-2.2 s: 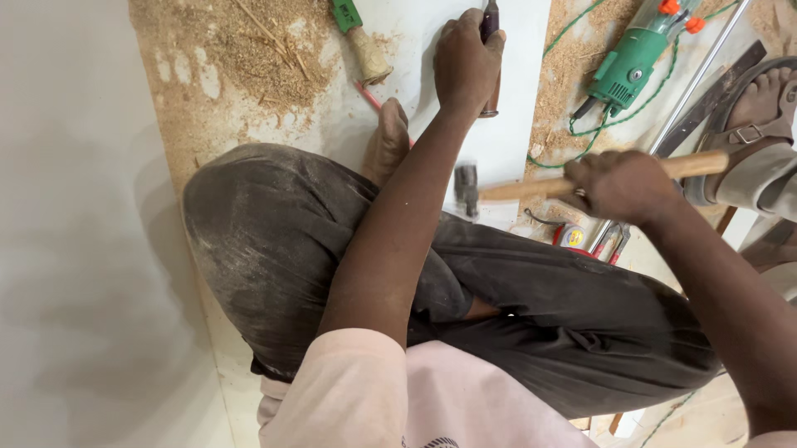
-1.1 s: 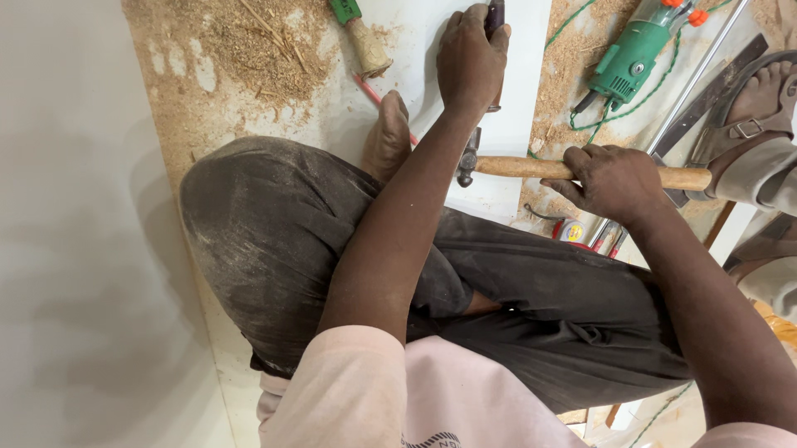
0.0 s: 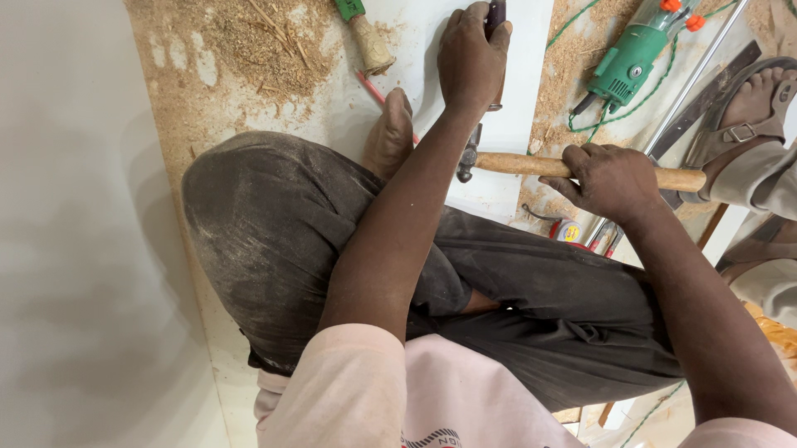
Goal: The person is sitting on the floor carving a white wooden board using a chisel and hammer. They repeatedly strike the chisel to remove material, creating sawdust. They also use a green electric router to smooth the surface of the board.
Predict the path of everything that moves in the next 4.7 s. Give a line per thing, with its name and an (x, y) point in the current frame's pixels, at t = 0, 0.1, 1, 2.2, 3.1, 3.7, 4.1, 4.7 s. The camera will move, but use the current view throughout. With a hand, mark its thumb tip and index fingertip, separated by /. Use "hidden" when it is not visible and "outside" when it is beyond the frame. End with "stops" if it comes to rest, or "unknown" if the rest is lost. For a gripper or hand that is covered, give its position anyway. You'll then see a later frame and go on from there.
ball-peen hammer with wooden handle: (577, 171) (576, 170) (587, 170) (620, 189) (611, 178) stops
left hand: (507, 24)/(487, 12) (511, 23)/(492, 15) (508, 25)/(491, 19) (511, 34)/(494, 27) (516, 26)/(497, 17) stops
right hand: (547, 184)/(580, 172) (545, 182)/(576, 169) (553, 185)/(590, 170) (580, 200)/(612, 182) (570, 192)/(608, 175) (564, 188)/(603, 171) stops

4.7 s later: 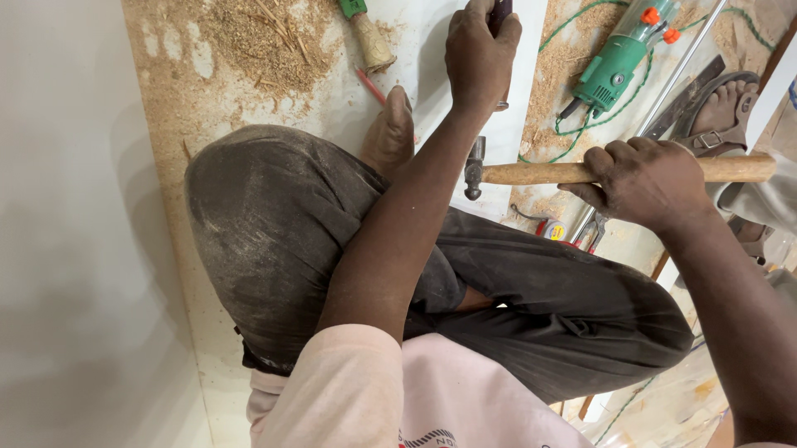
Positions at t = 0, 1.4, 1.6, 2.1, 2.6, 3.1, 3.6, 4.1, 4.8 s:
ball-peen hammer with wooden handle: (610, 172) (632, 167) (620, 187) (602, 186) (597, 184) stops
right hand: (567, 183)/(606, 170) (581, 179)/(623, 168) (579, 198)/(618, 187) (560, 193)/(594, 185) (557, 191)/(593, 182) stops

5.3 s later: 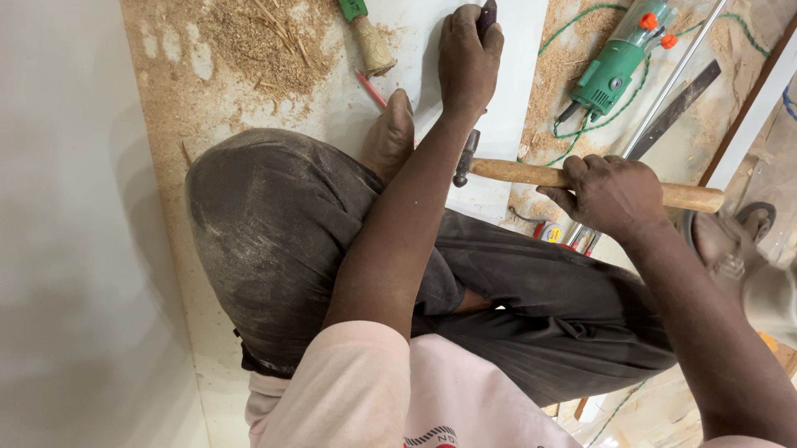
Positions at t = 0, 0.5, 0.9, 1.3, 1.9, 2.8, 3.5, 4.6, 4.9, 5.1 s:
wooden-handled chisel: (488, 14) (488, 13) (488, 13) (487, 13) (483, 15) (484, 17) (476, 45) (477, 13) stops
ball-peen hammer with wooden handle: (582, 182) (584, 182) (586, 181) (584, 180) (574, 184) (581, 174) (586, 151) (539, 144) (534, 143) (532, 144)
left hand: (495, 24)/(482, 21) (494, 24)/(481, 21) (493, 24)/(480, 18) (493, 25)/(479, 16) (491, 25)/(476, 16) (491, 27)/(476, 21) (492, 64)/(473, 48) (478, 19)/(478, 14) stops
right hand: (546, 189)/(580, 182) (546, 190)/(582, 182) (548, 188)/(583, 180) (546, 187)/(583, 180) (533, 194)/(563, 182) (537, 187)/(574, 179) (580, 167)/(572, 187) (527, 148)/(531, 165) stops

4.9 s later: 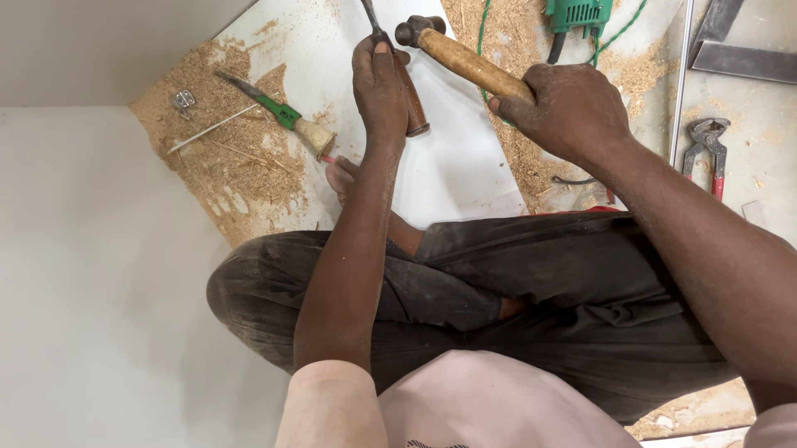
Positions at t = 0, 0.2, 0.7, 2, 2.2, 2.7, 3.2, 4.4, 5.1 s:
ball-peen hammer with wooden handle: (511, 90) (510, 92) (509, 94) (591, 129) (579, 138) (580, 143) (586, 133) (575, 129) (594, 123)
right hand: (494, 108)/(532, 111) (493, 109)/(529, 107) (495, 112)/(529, 112) (540, 166)/(557, 136) (541, 165)/(542, 144) (540, 169)/(540, 147) (549, 164)/(541, 137) (548, 150)/(543, 135) (548, 151)/(564, 125)

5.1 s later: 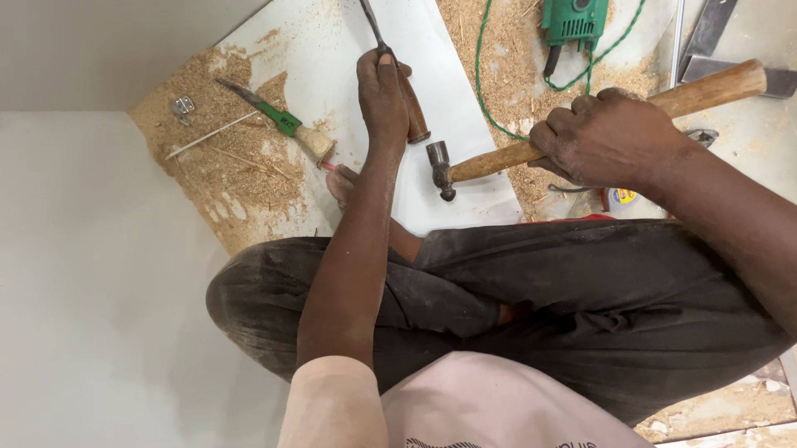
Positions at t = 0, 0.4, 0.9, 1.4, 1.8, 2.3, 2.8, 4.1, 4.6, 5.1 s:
left hand: (385, 59)/(392, 54) (387, 58)/(391, 53) (399, 50)/(392, 57) stops
right hand: (545, 157)/(561, 131) (553, 155)/(554, 129) (539, 169)/(551, 138) stops

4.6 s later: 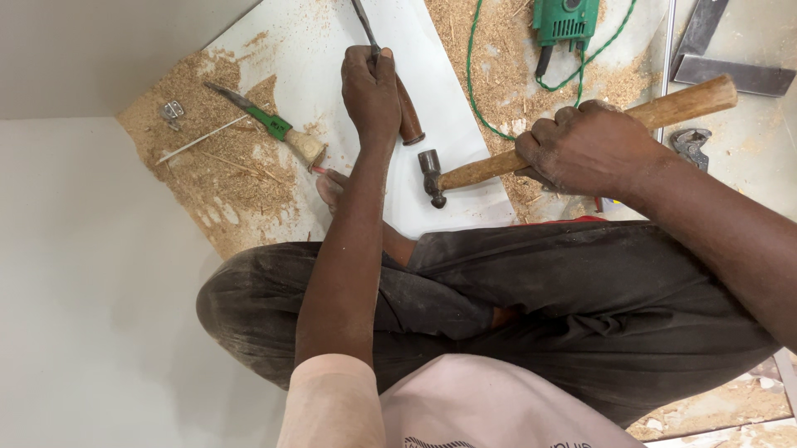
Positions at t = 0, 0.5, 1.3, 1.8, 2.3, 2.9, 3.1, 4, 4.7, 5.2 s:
ball-peen hammer with wooden handle: (572, 141) (573, 139) (572, 140) (572, 141) (548, 162) (505, 188) stops
left hand: (385, 50)/(382, 58) (385, 50)/(382, 58) (384, 50)/(381, 58) (385, 47)/(380, 58) (390, 46)/(383, 53) (380, 39)/(378, 49) (367, 24)/outside (365, 17)/outside stops
right hand: (532, 168)/(541, 137) (533, 168)/(541, 136) (529, 170)/(540, 137) (531, 168)/(539, 136) (508, 183)/(524, 169) (399, 126)/(415, 72) (399, 127)/(413, 62) stops

